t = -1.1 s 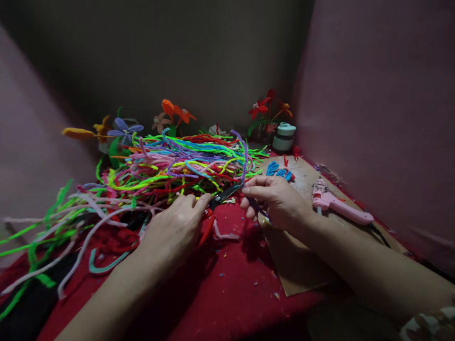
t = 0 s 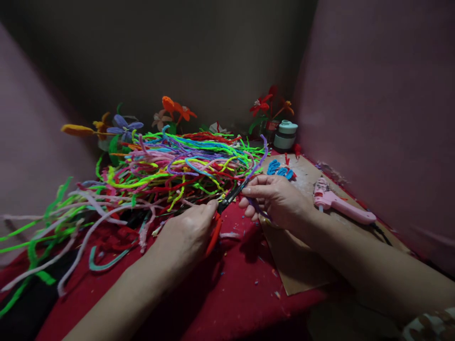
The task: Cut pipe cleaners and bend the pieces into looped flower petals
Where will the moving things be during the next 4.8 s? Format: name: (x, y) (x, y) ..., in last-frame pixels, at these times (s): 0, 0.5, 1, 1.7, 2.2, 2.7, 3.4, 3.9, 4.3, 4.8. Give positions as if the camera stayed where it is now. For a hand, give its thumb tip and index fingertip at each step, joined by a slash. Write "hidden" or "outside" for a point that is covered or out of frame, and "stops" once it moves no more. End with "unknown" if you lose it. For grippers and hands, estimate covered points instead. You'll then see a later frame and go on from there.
scissors with red and yellow handles: (220, 210) (218, 205) (212, 201) (196, 201) (193, 197) (196, 199) (199, 201) (148, 188) (137, 176) (81, 171)
purple pipe cleaner: (247, 182) (247, 184) (244, 185) (221, 210) (221, 212) (221, 212) (221, 211) (205, 220) (203, 223) (202, 209)
left hand: (206, 221)/(215, 214) (198, 215)/(209, 199) (206, 213)/(213, 204) (226, 211)/(219, 211) (226, 209)/(217, 203) (227, 212)/(219, 208) (228, 214)/(213, 191) (184, 189)/(175, 174) (176, 189)/(161, 170) (134, 174)/(121, 163)
right hand: (242, 192)/(247, 194) (241, 195)/(246, 197) (240, 198)/(245, 199) (228, 224)/(230, 224) (231, 224)/(231, 227) (230, 232)/(226, 238) (229, 234)/(231, 237) (224, 244)/(228, 245) (228, 241)/(232, 246) (233, 225)/(235, 229)

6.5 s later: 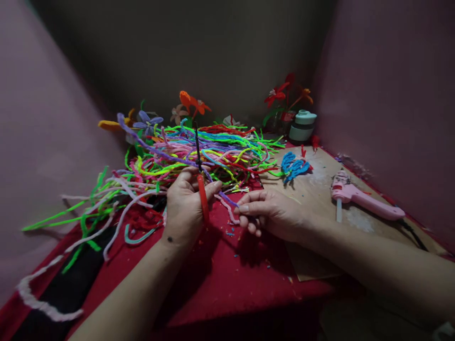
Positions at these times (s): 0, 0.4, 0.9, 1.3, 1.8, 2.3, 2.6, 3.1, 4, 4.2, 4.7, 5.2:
scissors with red and yellow handles: (200, 176) (205, 180) (222, 188) (228, 187) (231, 189) (231, 191) (232, 195) (233, 198) (233, 199) (222, 195) (218, 217) (218, 217)
purple pipe cleaner: (191, 165) (229, 161) (288, 85) (253, 113) (246, 124) (247, 129) (252, 143) (255, 149) (246, 141) (259, 142) (217, 175) (182, 168)
left hand: (225, 181)/(208, 177) (217, 189)/(212, 180) (213, 200)/(221, 179) (217, 196)/(224, 182) (221, 198)/(225, 184) (223, 200)/(225, 189) (224, 203)/(231, 193) (225, 208)/(237, 198) (226, 210)/(233, 201) (220, 205)/(225, 203) (227, 181)/(232, 182) (191, 165)/(194, 170)
right hand: (237, 210)/(238, 214) (252, 186)/(251, 188) (270, 162)/(263, 161) (262, 172)/(257, 170) (260, 176)/(256, 173) (260, 177)/(258, 175) (258, 178)/(258, 176) (257, 181)/(257, 177) (255, 186)/(254, 182) (264, 173)/(262, 169) (240, 208)/(237, 211) (236, 213)/(242, 216)

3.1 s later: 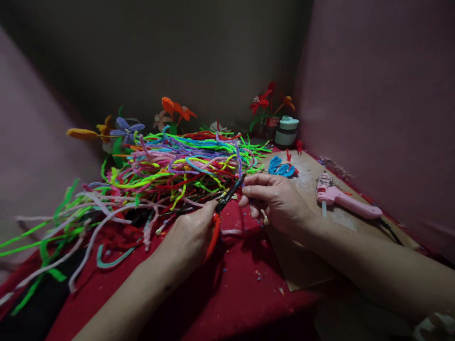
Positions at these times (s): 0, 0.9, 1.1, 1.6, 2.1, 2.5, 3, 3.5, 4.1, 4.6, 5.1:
scissors with red and yellow handles: (219, 208) (219, 209) (207, 206) (212, 225) stops
purple pipe cleaner: (239, 157) (230, 149) (243, 150) (200, 186) (161, 181) (161, 191) (213, 191) (232, 191) (215, 185) (209, 187) (207, 185)
left hand: (211, 220)/(224, 208) (213, 222)/(221, 211) (205, 217)/(212, 214) (210, 192)/(217, 192) (171, 177)/(175, 181) (153, 173)/(155, 175) (218, 188)/(219, 190) (230, 193)/(231, 193) (226, 193)/(223, 202) (220, 189)/(218, 194) (231, 198)/(226, 209)
right hand: (243, 190)/(242, 186) (241, 195)/(240, 191) (249, 181)/(248, 177) (226, 220)/(222, 222) (222, 225)/(228, 227) (235, 194)/(241, 200) (233, 193)/(226, 196) (229, 211)/(228, 221) (228, 217)/(222, 229) (227, 207)/(218, 218) (228, 204)/(229, 219)

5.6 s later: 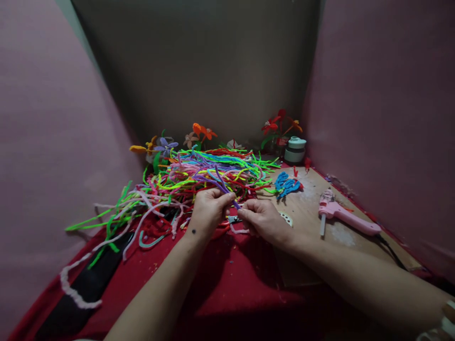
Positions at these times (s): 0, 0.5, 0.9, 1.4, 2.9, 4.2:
purple pipe cleaner: (223, 189) (234, 186) (235, 182) (228, 191) (233, 198) (231, 217)
left hand: (237, 194)/(228, 205) (240, 185)/(234, 190) (242, 180)/(235, 186) (237, 193)/(230, 199) (237, 200)/(232, 208) (239, 212)/(230, 219)
right hand: (236, 212)/(245, 222) (244, 202)/(248, 215) (241, 196)/(239, 205) (235, 211)/(234, 211) (238, 210)/(239, 211) (245, 219)/(244, 223)

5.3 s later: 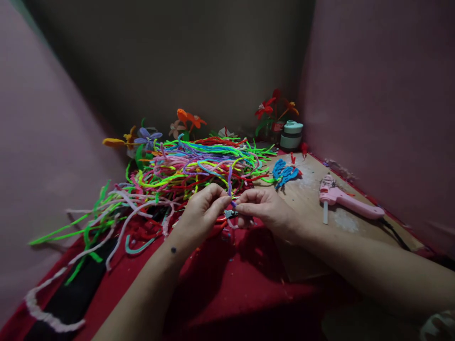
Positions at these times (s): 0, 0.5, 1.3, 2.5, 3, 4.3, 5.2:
purple pipe cleaner: (231, 194) (236, 195) (233, 209) (234, 207) (232, 210) (234, 221) (233, 223)
left hand: (230, 198)/(226, 205) (232, 205)/(230, 211) (236, 205)/(232, 214) (237, 198)/(238, 202) (232, 200)/(230, 209) (235, 203)/(229, 211) (237, 202)/(231, 207)
right hand: (235, 207)/(237, 215) (237, 210)/(238, 217) (237, 211)/(237, 221) (232, 213)/(238, 224) (230, 219)/(237, 234) (237, 212)/(230, 224) (232, 215)/(230, 219)

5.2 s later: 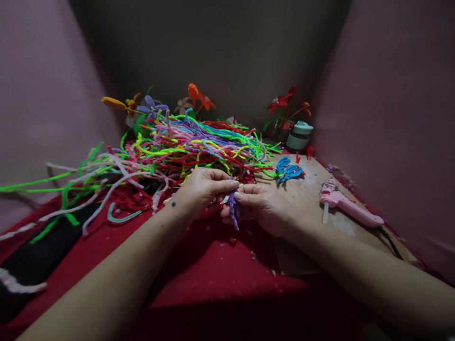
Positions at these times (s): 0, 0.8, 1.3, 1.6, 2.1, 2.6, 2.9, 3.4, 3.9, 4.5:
purple pipe cleaner: (232, 206) (244, 187) (249, 183) (250, 182) (253, 182) (251, 183) (252, 184) (253, 181) (251, 184) (244, 180)
left hand: (239, 185)/(233, 189) (246, 190)/(240, 197) (248, 193)/(240, 202) (249, 196)/(242, 204) (254, 195)/(248, 208) (249, 189)/(245, 196) (255, 192)/(248, 202) (245, 187)/(247, 178) (248, 187)/(253, 191) (239, 186)/(239, 188)
right hand: (233, 196)/(229, 201) (243, 184)/(247, 189) (245, 181)/(251, 186) (249, 182)/(253, 183) (250, 179)/(256, 180) (250, 181)/(255, 181) (249, 182)/(254, 182) (253, 172)/(258, 172) (249, 183)/(253, 182) (246, 189)/(243, 189)

